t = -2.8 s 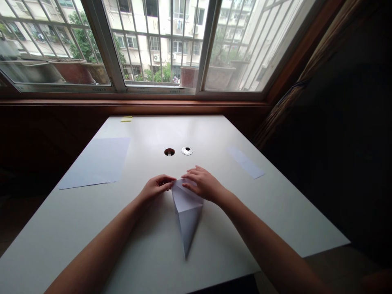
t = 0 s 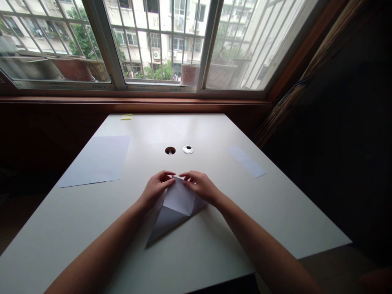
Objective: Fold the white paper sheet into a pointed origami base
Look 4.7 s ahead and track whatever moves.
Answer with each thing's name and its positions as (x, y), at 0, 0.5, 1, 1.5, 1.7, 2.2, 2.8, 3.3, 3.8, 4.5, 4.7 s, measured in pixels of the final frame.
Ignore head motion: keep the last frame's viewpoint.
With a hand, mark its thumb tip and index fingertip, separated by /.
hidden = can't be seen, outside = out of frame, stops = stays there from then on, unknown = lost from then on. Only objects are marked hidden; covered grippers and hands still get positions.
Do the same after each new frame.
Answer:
creased white origami paper: (176, 206) (183, 205) (181, 206) (182, 207) (182, 207) (182, 207) (183, 207) (183, 209) (181, 203) (179, 193) (178, 192)
left hand: (175, 180)/(176, 176) (173, 182)/(174, 181) (169, 183)/(171, 182) (169, 183)/(172, 180) (168, 182)/(171, 180) (168, 182)/(173, 180) (179, 195)/(185, 183) (180, 196)/(185, 183) (176, 191)/(182, 179) stops
right hand: (186, 183)/(179, 177) (183, 187)/(179, 179) (175, 214)/(174, 193) (179, 230)/(172, 207) (181, 239)/(172, 214) unknown

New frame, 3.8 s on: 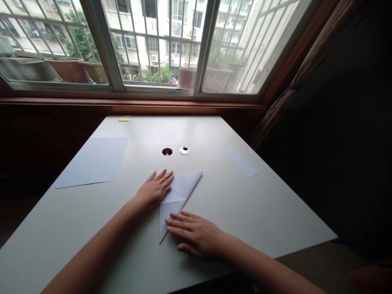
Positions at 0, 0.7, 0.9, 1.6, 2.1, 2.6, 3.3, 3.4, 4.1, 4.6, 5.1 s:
creased white origami paper: (175, 198) (173, 190) (172, 189) (172, 188) (171, 188) (168, 187) stops
left hand: (170, 188)/(176, 177) (170, 189)/(175, 178) (170, 189)/(175, 177) (170, 188)/(174, 177) (169, 188)/(173, 175) (150, 173)/(153, 166) (149, 179)/(158, 174) (149, 180)/(159, 174) (151, 181)/(160, 174) (151, 181)/(160, 174) (148, 180)/(160, 174)
right hand: (181, 249)/(167, 229) (185, 208)/(176, 196) (187, 196)/(178, 186) (192, 167)/(188, 161) (187, 182)/(182, 172) (183, 194)/(176, 185) (182, 193)/(176, 183) (183, 190)/(175, 182) (188, 186)/(177, 180) (185, 189)/(173, 191) (183, 190)/(171, 186)

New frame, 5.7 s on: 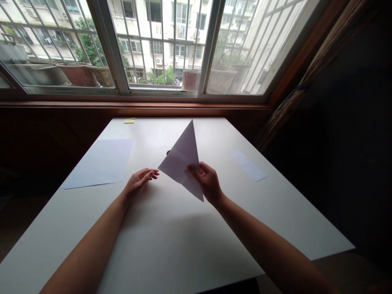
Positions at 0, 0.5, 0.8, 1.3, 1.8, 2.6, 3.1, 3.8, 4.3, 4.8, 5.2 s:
creased white origami paper: (184, 162) (183, 175) (183, 177) (183, 178) (189, 181) (191, 184) (190, 186) (184, 204) (179, 205) (182, 195) (181, 193)
left hand: (152, 174)/(158, 172) (163, 177)/(163, 183) (162, 175)/(162, 176) (163, 173)/(161, 168) (169, 180)/(169, 171) (170, 182)/(170, 176) (169, 180)/(170, 173) (168, 187)/(171, 177) (162, 181)/(165, 174) (177, 201)/(183, 198) (163, 218)/(178, 209)
right hand: (191, 169)/(190, 170) (188, 174)/(187, 173) (188, 176)/(186, 173) (189, 177)/(186, 173) (191, 175)/(188, 172) (192, 177)/(188, 176) (189, 180)/(186, 176) (185, 204)/(178, 192) (186, 218)/(177, 199) (183, 211)/(180, 191) (187, 210)/(181, 194)

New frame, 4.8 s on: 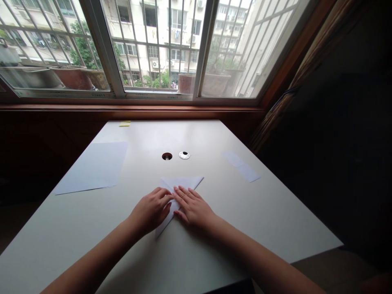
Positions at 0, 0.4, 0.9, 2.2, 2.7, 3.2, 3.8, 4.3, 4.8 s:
creased white origami paper: (175, 198) (174, 195) (173, 196) (174, 198) (173, 200) (173, 199) (165, 195) (167, 194) (168, 193)
left hand: (169, 204)/(176, 200) (156, 221)/(170, 212) (162, 219)/(171, 206) (171, 226)/(177, 210) (143, 232)/(150, 216) (144, 232)/(151, 212) (161, 228)/(171, 211) (131, 237)/(138, 215) (128, 225)/(133, 206)
right hand: (175, 213)/(173, 193) (180, 212)/(174, 197) (177, 218)/(168, 202) (212, 218)/(200, 208) (212, 217)/(201, 209) (210, 217)/(199, 208) (189, 219)/(178, 211) (211, 211)/(201, 205) (213, 205)/(206, 195)

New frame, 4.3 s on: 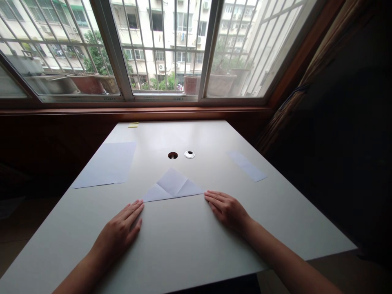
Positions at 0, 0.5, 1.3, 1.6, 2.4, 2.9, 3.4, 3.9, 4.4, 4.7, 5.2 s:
creased white origami paper: (172, 187) (174, 187) (176, 180) (176, 180) (176, 182) (180, 192) (175, 184) (171, 192) (170, 193) (172, 192) (175, 191)
left hand: (141, 223)/(146, 205) (138, 213)/(142, 196) (154, 192)/(157, 177) (152, 191)/(155, 175) (155, 198)/(163, 188) (161, 211)/(171, 197) (165, 208)/(172, 191) (158, 200)/(167, 188) (138, 194)/(156, 184) (145, 190)/(154, 188) (147, 191)/(152, 191)
right hand: (213, 204)/(203, 198) (215, 198)/(208, 189) (201, 190)/(197, 177) (203, 187)/(199, 173) (203, 186)/(195, 187) (208, 187)/(195, 183) (203, 186)/(196, 178) (195, 202)/(189, 186) (197, 192)/(188, 189) (201, 189)/(192, 186) (203, 187)/(194, 185)

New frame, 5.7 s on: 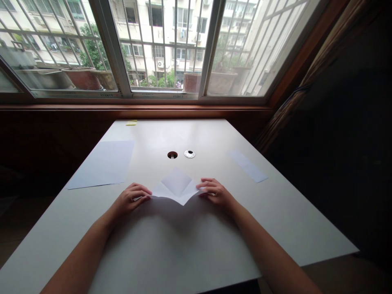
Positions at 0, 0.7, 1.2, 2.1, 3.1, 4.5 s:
left hand: (148, 198)/(151, 199) (148, 193)/(145, 197) (146, 195)/(144, 198) (164, 208)/(172, 196) (165, 208)/(174, 199) (165, 212)/(176, 196)
right hand: (202, 195)/(200, 196) (202, 189)/(203, 177) (182, 199)/(172, 191) (181, 203)/(174, 188) (212, 202)/(201, 196) (217, 205)/(207, 198)

